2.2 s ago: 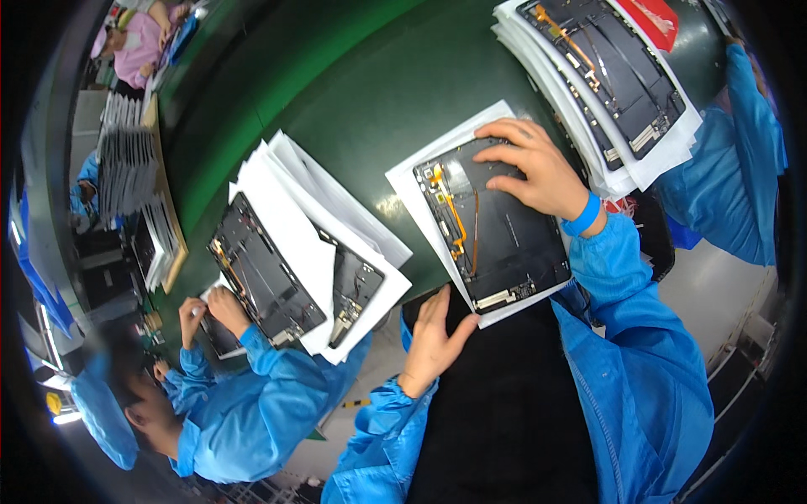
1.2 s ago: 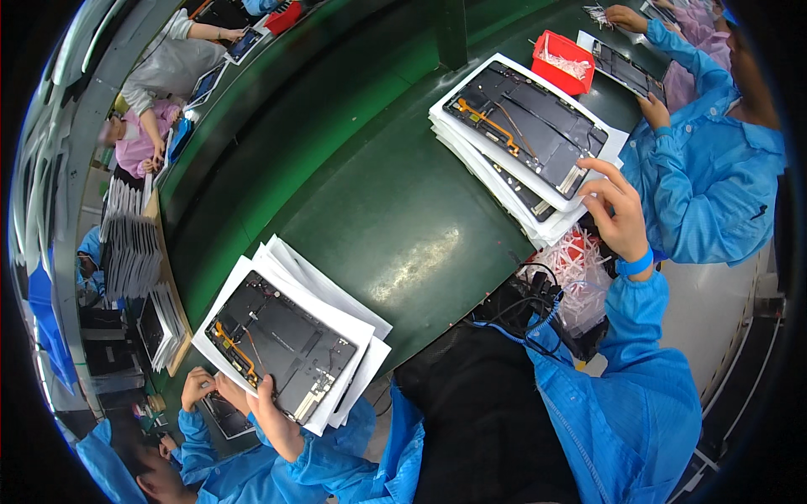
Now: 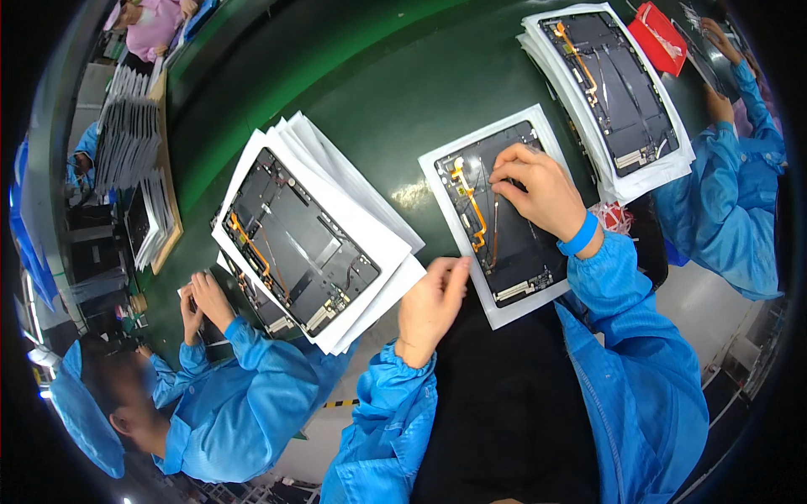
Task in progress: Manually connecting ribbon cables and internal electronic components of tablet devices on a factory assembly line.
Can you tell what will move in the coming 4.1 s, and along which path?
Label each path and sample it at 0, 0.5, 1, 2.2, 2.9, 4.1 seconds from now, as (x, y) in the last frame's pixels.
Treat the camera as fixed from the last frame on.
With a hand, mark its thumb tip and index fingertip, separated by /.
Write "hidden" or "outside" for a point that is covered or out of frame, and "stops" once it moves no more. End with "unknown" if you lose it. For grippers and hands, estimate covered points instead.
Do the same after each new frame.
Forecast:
thin copper ribbon cable: (496, 227) (501, 246) (501, 250) (504, 254) (497, 232) hidden
left hand: (462, 262)/(459, 264) (503, 257)/(516, 262) (506, 273)/(511, 264) (508, 279)/(508, 278) (492, 270)/(490, 237) (496, 248)/(499, 212)
right hand: (498, 186)/(498, 178) (515, 269)/(516, 259) (517, 264)/(513, 253) (593, 256)/(576, 236) (504, 196)/(503, 190) (501, 194)/(500, 188)

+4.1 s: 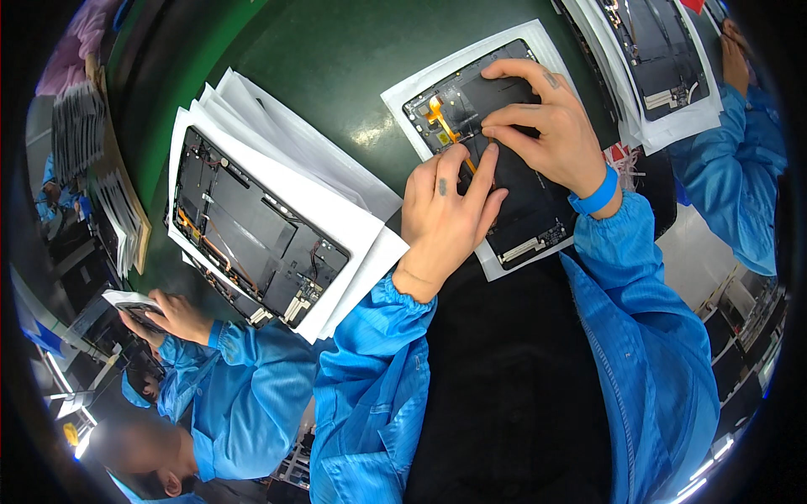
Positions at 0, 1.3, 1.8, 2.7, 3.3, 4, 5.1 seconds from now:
short black ribbon cable: hidden hidden hidden hidden (535, 172) (538, 206) (548, 224)
left hand: (493, 193)/(494, 151) (486, 183)/(489, 153) (487, 184)/(494, 153) (489, 182)/(494, 143) (503, 206)/(508, 179) (536, 227)/(547, 206) (544, 250)/(550, 245)
right hand: (497, 130)/(495, 122) (490, 123)/(490, 111) (500, 124)/(504, 122) (493, 115)/(496, 114) (520, 124)/(521, 116) (551, 212)/(549, 203) (561, 233)/(563, 225)

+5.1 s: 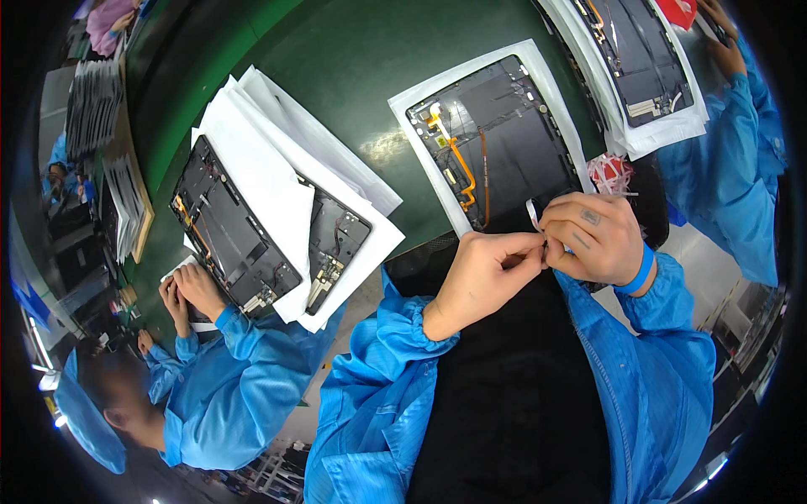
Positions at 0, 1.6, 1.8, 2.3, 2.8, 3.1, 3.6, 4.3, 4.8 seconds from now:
short black ribbon cable: (538, 229) (533, 244) (537, 245) (530, 256) (542, 264) (554, 200) (495, 122) (488, 128) (487, 129)
white adhesive backing strip: (532, 212) (529, 216) (564, 216) (634, 194) hidden hidden hidden hidden hidden
left hand: (534, 253)/(540, 249) (520, 259)/(527, 252) (514, 268)/(525, 261) (501, 284)/(518, 274) (519, 273)/(523, 261) (509, 243)/(500, 182) (497, 251)/(497, 188) (511, 260)/(534, 216) (512, 260)/(533, 215)
right hand: (551, 236)/(552, 226) (548, 236)/(546, 232) (584, 205)/(582, 197) (654, 213)/(653, 200) (551, 265)/(551, 259) (560, 191)/(555, 185) (513, 127)/(515, 116) (501, 123)/(502, 115) (500, 122)/(501, 114)

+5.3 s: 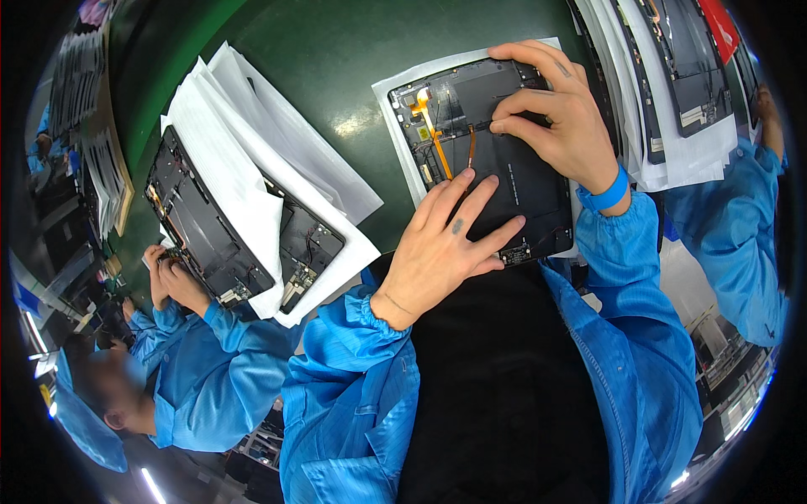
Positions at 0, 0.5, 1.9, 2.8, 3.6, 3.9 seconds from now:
black tablet chassis on white foam sheet: (487, 160) (487, 160) (269, 186) (241, 211) (240, 221) (240, 221)
black tablet chassis on white foam sheet: (685, 60) (685, 60) (685, 60) (688, 36) (493, 159) (486, 174)
thin copper ribbon cable: hidden hidden hidden hidden (473, 143) (483, 165)
left hand: (495, 267)/(522, 225) (504, 186)/(496, 131) (235, 282)/(219, 251) (193, 298)/(171, 288) (473, 189)/(479, 168) (478, 217)/(478, 204)
right hand: (503, 121)/(504, 112) (505, 112)/(496, 78) (671, 172)/(677, 160) (684, 165)/(685, 158) (533, 280)/(537, 267) (490, 127)/(486, 109)

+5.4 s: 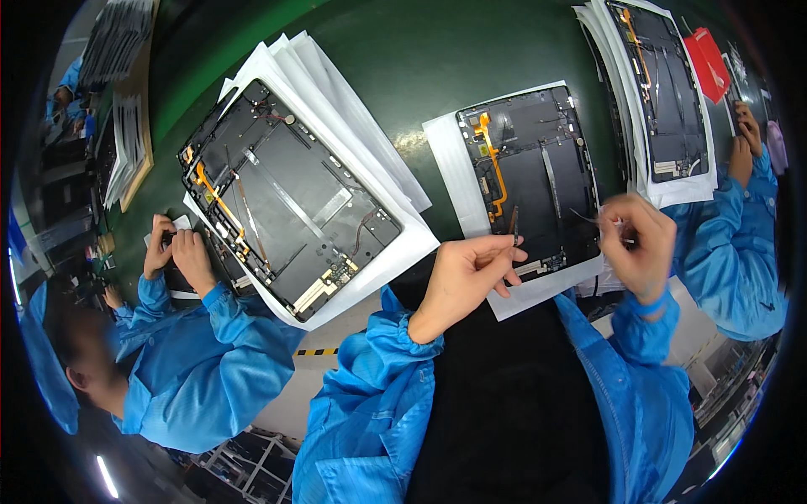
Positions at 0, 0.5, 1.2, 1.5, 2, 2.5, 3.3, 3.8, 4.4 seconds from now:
thin copper ribbon cable: (514, 223) (516, 229) (519, 183) (519, 183) (520, 175) (520, 177) stops
short black ribbon cable: hidden hidden hidden hidden hidden hidden (550, 234) (541, 250) (539, 286)
white adhesive backing strip: hidden hidden hidden hidden hidden hidden hidden (535, 239) (593, 246)
left hand: (510, 252)/(519, 239) (520, 251)/(520, 254) (498, 238)/(513, 206) (498, 238)/(514, 206) (505, 223)/(519, 189) (514, 205)/(520, 163) (543, 241)/(556, 232) (535, 262)/(541, 250) (517, 310)/(532, 305)
right hand: (608, 226)/(609, 219) (533, 239)/(527, 230) (530, 156)/(533, 148) (528, 154)/(531, 146) (527, 155)/(531, 147) (531, 152)/(532, 139) (551, 261)/(555, 247) (552, 250)/(553, 238) (631, 238)/(631, 232)

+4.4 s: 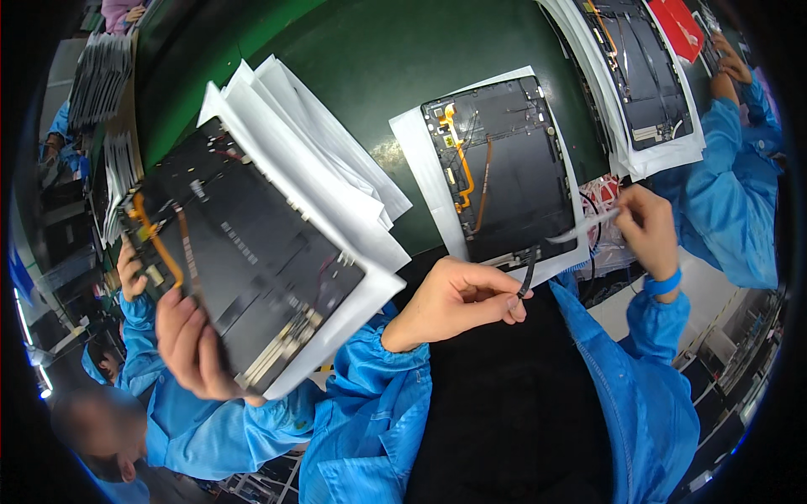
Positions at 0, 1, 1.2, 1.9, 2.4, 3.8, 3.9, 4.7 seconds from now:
black tablet chassis on white foam sheet: (499, 174) (499, 174) (499, 174) (499, 174) (499, 174) (249, 199) (243, 201) (257, 199)
black tablet chassis on white foam sheet: (639, 69) (639, 69) (639, 69) (639, 69) (639, 69) (636, 60) (633, 53) (515, 130)
short black ribbon cable: (528, 273) (502, 140) (499, 141) (496, 143) (496, 143) hidden hidden hidden
left hand: (508, 300)/(523, 293) (502, 258)/(507, 227) (497, 262)/(518, 235) (498, 255)/(518, 228) (508, 223)/(514, 178) (219, 284)/(211, 259) (214, 281)/(210, 259) (501, 190)/(487, 148)
right hand: (623, 213)/(623, 207) (518, 140)/(516, 132) (513, 141)/(512, 133) (510, 139)/(510, 133) (510, 139)/(510, 135) (652, 156)/(649, 147) (659, 153)/(656, 144) (535, 270)/(530, 268)

